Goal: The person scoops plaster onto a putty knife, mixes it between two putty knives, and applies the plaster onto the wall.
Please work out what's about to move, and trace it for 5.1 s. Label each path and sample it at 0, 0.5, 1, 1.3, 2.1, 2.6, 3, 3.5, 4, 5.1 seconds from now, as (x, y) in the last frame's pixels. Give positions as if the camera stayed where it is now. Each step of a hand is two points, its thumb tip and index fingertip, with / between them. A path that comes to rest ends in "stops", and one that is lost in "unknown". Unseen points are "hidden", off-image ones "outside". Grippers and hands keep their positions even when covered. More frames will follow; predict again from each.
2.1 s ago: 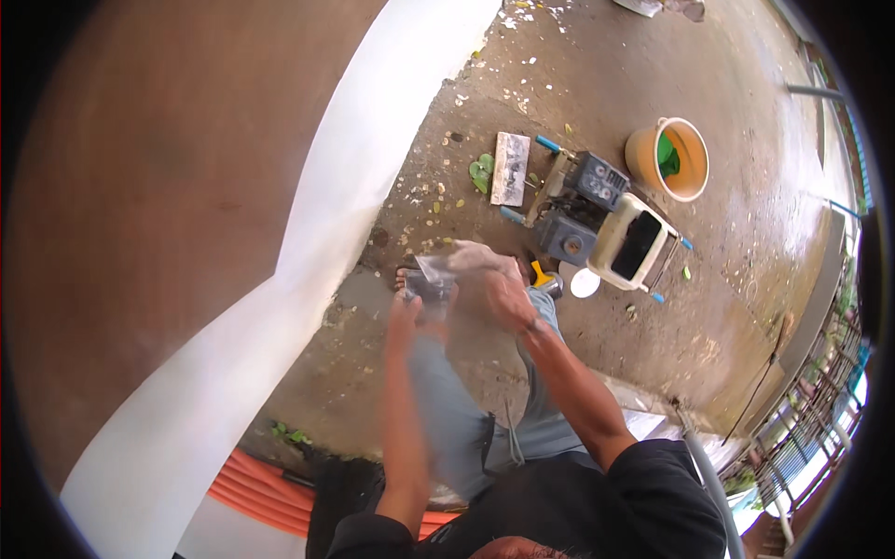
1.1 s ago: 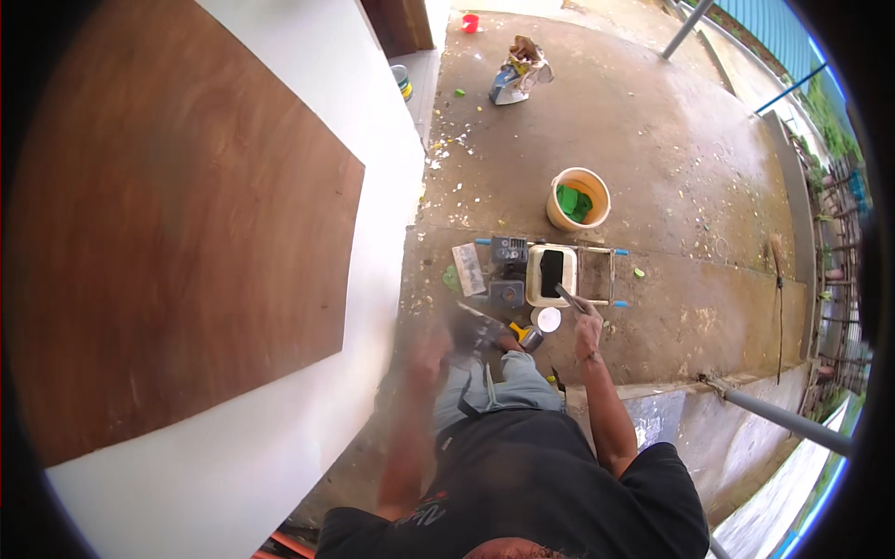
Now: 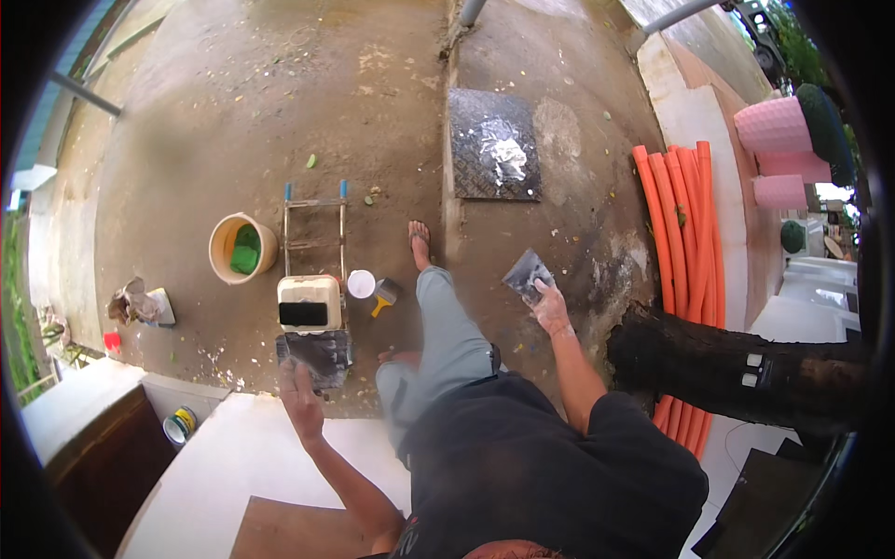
metal putty knife: (316, 358) (399, 192) (425, 199) (434, 198) (494, 127) (545, 71) (566, 58) (521, 23) outside (169, 77)
metal putty knife: (529, 277) (520, 166) (507, 157) (497, 153) (536, 120) (580, 63) (578, 42) outside outside outside
left hand: (299, 370)/(304, 363) (386, 186)/(380, 196) (416, 191)/(414, 202) (426, 190)/(422, 200) (485, 118)/(483, 121) (536, 63)/(536, 62) (545, 43)/(541, 38) (501, 9)/(505, 14) outside (163, 94)/(166, 95)
right hand: (540, 281)/(538, 273) (522, 166)/(525, 164) (508, 160)/(513, 154) (499, 167)/(496, 160) (549, 124)/(543, 121) (598, 74)/(586, 75) (594, 57)/(594, 50) (567, 5)/(556, 2) outside/(484, 1) outside

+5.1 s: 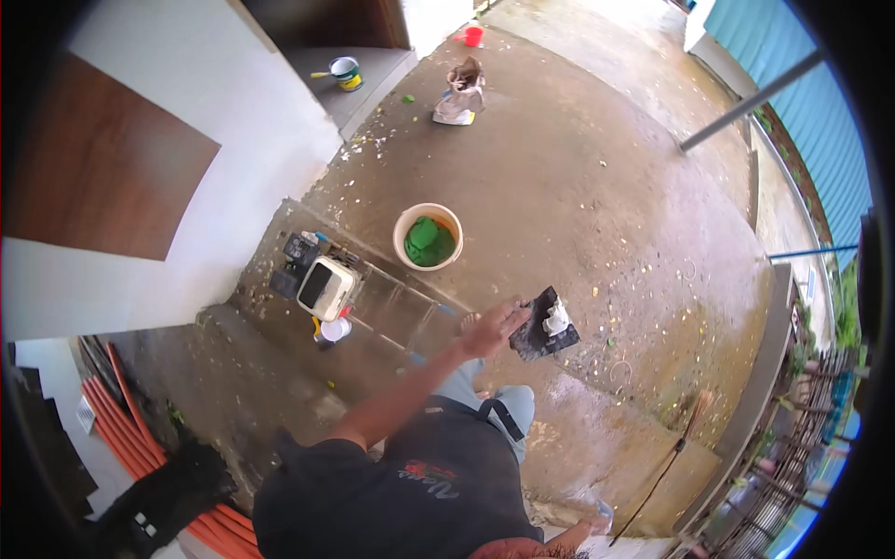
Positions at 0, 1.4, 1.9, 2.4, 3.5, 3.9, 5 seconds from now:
metal putty knife: (543, 324) (449, 77) (364, 116) (344, 134) (326, 127) (281, 137) (289, 191)
metal putty knife: (604, 514) (597, 75) (469, 47) (369, 46) (321, 77) (268, 100) (327, 169)
left hand: (519, 314)/(525, 309) (438, 85)/(436, 87) (365, 123)/(362, 130) (342, 132)/(341, 146) (325, 132)/(324, 141) (277, 146)/(278, 150) (281, 195)/(283, 201)
right hand: (617, 503)/(614, 497) (597, 78)/(595, 75) (525, 99)/(526, 107) (375, 35)/(375, 38) (330, 67)/(322, 67) (273, 92)/(268, 96) (329, 163)/(328, 166)

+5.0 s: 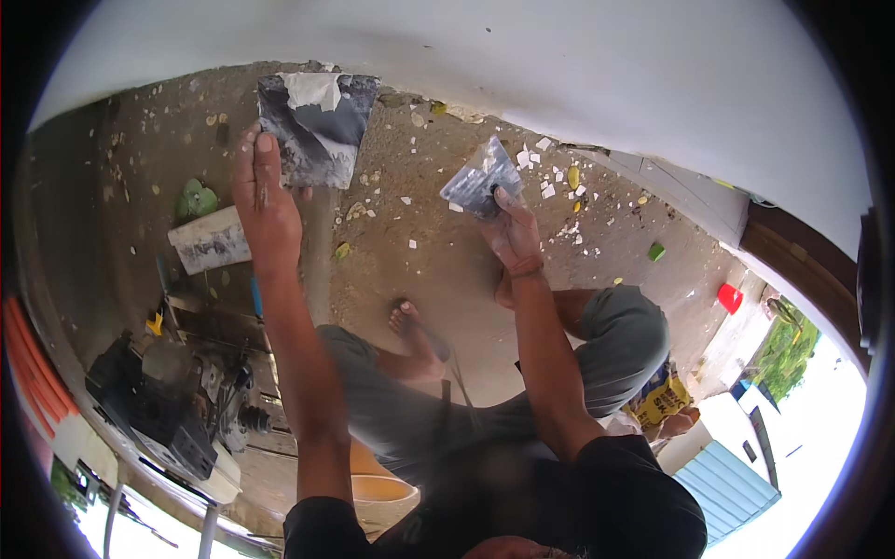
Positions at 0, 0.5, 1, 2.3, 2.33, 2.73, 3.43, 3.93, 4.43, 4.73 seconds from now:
metal putty knife: (315, 129) (325, 127) (308, 162) (342, 139) (355, 133) (352, 115) (347, 163) (385, 129) (368, 139) (349, 139)
metal putty knife: (482, 180) (473, 142) (486, 125) (505, 125) (515, 125) (536, 143) (505, 128) (559, 118) (554, 162) (574, 159)
left hand: (265, 135)/(269, 123) (265, 129)/(265, 117) (266, 183)/(248, 146) (279, 134)/(270, 111) (294, 122)/(287, 101) (289, 108)/(289, 84) (279, 150)/(271, 127) (332, 107)/(333, 92) (315, 126)/(311, 96) (296, 130)/(294, 104)
right hand: (503, 191)/(495, 171) (479, 149)/(480, 139) (494, 119)/(494, 115) (509, 120)/(513, 113) (520, 119)/(525, 111) (535, 151)/(528, 147) (503, 129)/(508, 122) (570, 118)/(574, 109) (552, 176)/(546, 176) (559, 176)/(578, 170)

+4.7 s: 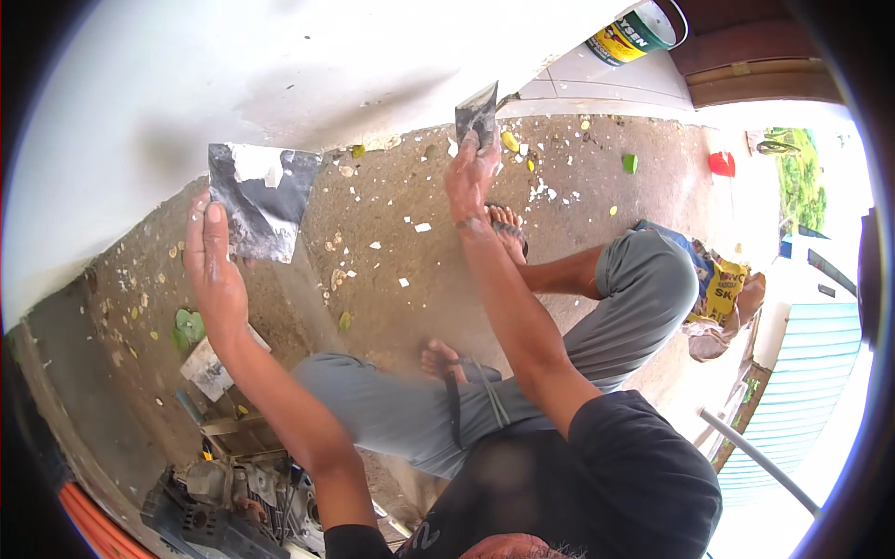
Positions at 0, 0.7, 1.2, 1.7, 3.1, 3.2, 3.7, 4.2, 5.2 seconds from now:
metal putty knife: (262, 198) (266, 231) (291, 180) (281, 201) (355, 173) (399, 175) (429, 203) (375, 162) (519, 143)
metal putty knife: (477, 116) (430, 141) (466, 79) (420, 146) (563, 161) (560, 156) (498, 171) (495, 181) (550, 216)
left hand: (210, 205)/(210, 195) (202, 236)/(203, 224) (239, 181)/(238, 174) (229, 206)/(229, 194) (317, 156)/(325, 149) (355, 151)/(364, 143) (391, 166)/(407, 148) (333, 147)/(342, 140) (494, 114)/(487, 112)
right hand: (474, 137)/(490, 124) (432, 141)/(432, 134) (479, 81)/(475, 72) (430, 149)/(427, 140) (562, 199)/(560, 184) (574, 193)/(572, 167) (506, 197)/(490, 177) (516, 200)/(508, 184) (561, 238)/(560, 210)

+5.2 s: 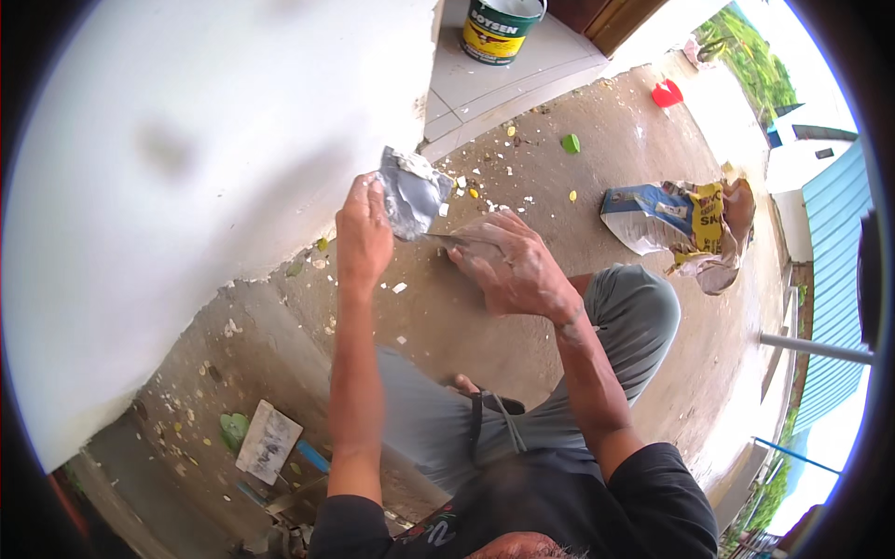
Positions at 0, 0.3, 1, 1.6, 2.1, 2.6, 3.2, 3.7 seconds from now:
metal putty knife: (413, 193) (358, 196) (226, 269) (295, 222) (310, 214) (283, 234) (302, 220) (286, 228)
metal putty knife: (459, 242) (497, 206) (410, 177) (413, 132) (425, 120) (417, 138) (420, 137) (419, 128)
left hand: (377, 182)/(379, 180) (318, 197)/(325, 190) (176, 262)/(174, 254) (239, 216)/(238, 208) (272, 197)/(270, 190) (255, 215)/(255, 207) (268, 196)/(271, 191) (252, 210)/(248, 198)
right hand: (479, 255)/(464, 233) (512, 215)/(501, 195) (418, 187)/(412, 178) (403, 151)/(412, 124) (421, 148)/(424, 126) (408, 164)/(417, 138) (411, 151)/(419, 136) (407, 158)/(422, 129)

